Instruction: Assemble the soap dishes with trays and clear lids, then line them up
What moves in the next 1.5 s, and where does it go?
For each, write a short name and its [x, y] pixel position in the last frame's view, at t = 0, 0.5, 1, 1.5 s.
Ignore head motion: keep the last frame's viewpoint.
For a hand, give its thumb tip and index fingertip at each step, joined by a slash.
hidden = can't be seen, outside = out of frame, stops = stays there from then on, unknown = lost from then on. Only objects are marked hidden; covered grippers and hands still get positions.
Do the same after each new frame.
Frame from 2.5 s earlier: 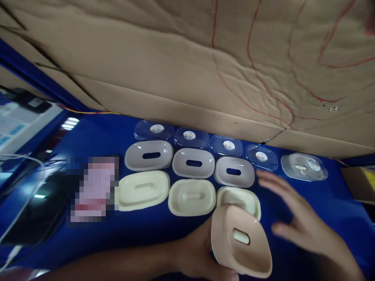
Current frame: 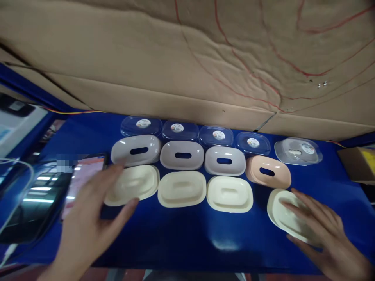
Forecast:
cream soap dish base: [291, 215] [279, 211] [273, 202] [270, 195]
left hand: [134, 200]/[122, 169] [90, 187]/[75, 171] [85, 197]/[71, 175] [145, 212]/[134, 190]
right hand: [290, 233]/[283, 206] [288, 236]/[284, 209] [285, 225]/[285, 203] [280, 216]/[283, 194]

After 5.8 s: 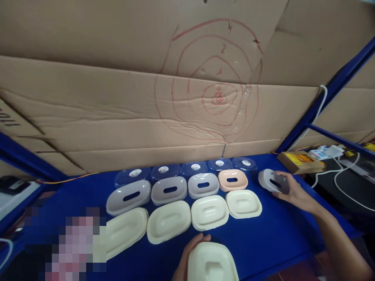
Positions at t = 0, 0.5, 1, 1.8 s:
gray slotted soap tray: [274, 182] [259, 179] stops
right hand: [274, 190]/[279, 174] [260, 189]/[254, 171] [254, 268]/[242, 216] [283, 218]/[281, 197]

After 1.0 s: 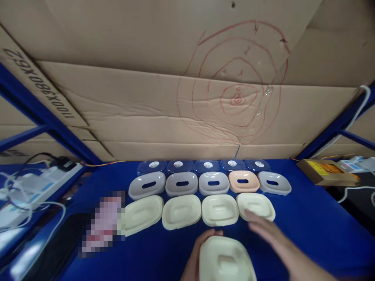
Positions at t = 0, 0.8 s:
right hand: [263, 271]/[252, 218] [298, 228]/[298, 207]

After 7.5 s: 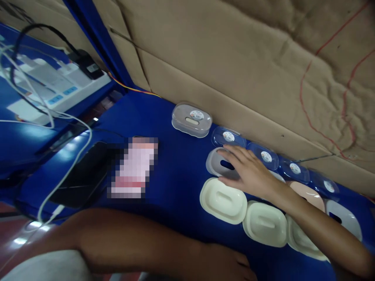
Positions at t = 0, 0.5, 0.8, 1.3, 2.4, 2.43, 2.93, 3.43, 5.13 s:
clear lid with sticker: [229, 139] [229, 139] [229, 139] [229, 139] [218, 177] [217, 178] [218, 183] [214, 180] [225, 137]
gray slotted soap tray: [223, 164] [226, 197] [220, 198] [217, 182] [217, 182] [217, 182] [218, 187] [214, 183] [225, 140]
right hand: [221, 177]/[218, 153] [224, 213]/[219, 187] [217, 216]/[213, 190] [222, 178]/[217, 154] [230, 196]/[220, 177] [230, 197]/[219, 178] [233, 200]/[216, 178] [227, 196]/[214, 177] [276, 177]/[267, 160]

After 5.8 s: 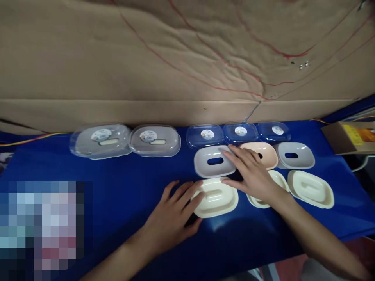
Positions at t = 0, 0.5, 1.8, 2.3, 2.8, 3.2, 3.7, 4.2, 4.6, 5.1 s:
clear lid with sticker: [205, 136] [205, 136] [207, 147] [211, 152] [214, 175] [201, 188] [200, 194] [201, 195] [201, 177] [201, 136]
gray slotted soap tray: [214, 161] [202, 164] [196, 206] [193, 199] [184, 195] [193, 191] [194, 197] [197, 197] [199, 180] [201, 139]
cream soap dish base: [214, 197] [202, 200] [194, 205] [189, 199] [177, 197] hidden hidden hidden hidden hidden
left hand: [203, 213]/[207, 196] [196, 218]/[198, 192] [192, 223]/[197, 188] [190, 215]/[192, 182] [192, 208]/[179, 168] [192, 211]/[187, 177] [193, 221]/[188, 177] [194, 222]/[190, 178] [187, 206]/[187, 177] [183, 202]/[195, 187]
right hand: [222, 180]/[221, 152] [221, 179]/[224, 156] [212, 168]/[212, 145] [217, 170]/[218, 152] [223, 195]/[220, 176] [215, 204]/[207, 187] [215, 210]/[204, 197] [215, 211]/[202, 199] [211, 193]/[201, 180] [231, 157]/[221, 143]

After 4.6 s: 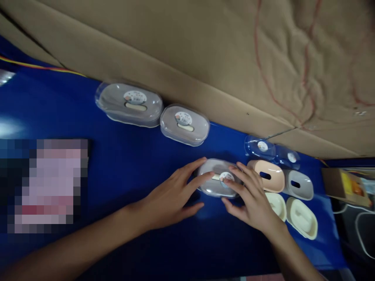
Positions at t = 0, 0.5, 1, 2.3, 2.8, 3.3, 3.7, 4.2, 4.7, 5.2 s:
clear lid with sticker: [219, 177] [230, 138] stops
clear lid with sticker: [261, 148] [261, 148] [261, 148] [261, 148] [261, 148] [261, 148] [261, 148] [261, 148] [262, 147] [260, 172]
gray slotted soap tray: [218, 180] [229, 140] stops
peach slotted soap tray: [267, 176] [267, 176] [267, 176] [260, 175] [240, 191] [223, 194] [222, 195] [220, 193] [223, 197] [223, 197]
cream soap dish base: [275, 206] [275, 206] [257, 207] [222, 195] [211, 194] [221, 191] [220, 193] [218, 192] [220, 195] [221, 196]
left hand: [200, 201]/[215, 174] [197, 196]/[214, 185] [202, 209]/[217, 194] [204, 206]/[213, 184] [206, 205]/[214, 176] [202, 204]/[214, 176] [206, 211]/[215, 175] [202, 205]/[215, 180] [204, 213]/[214, 185] [205, 213]/[214, 182]
right hand: [226, 196]/[224, 181] [259, 169]/[258, 154] [248, 217]/[241, 211] [256, 191]/[264, 169] [240, 206]/[250, 182] [224, 212]/[228, 187] [220, 214]/[227, 187] [222, 210]/[223, 188] [250, 172]/[263, 152] [249, 181]/[264, 160]

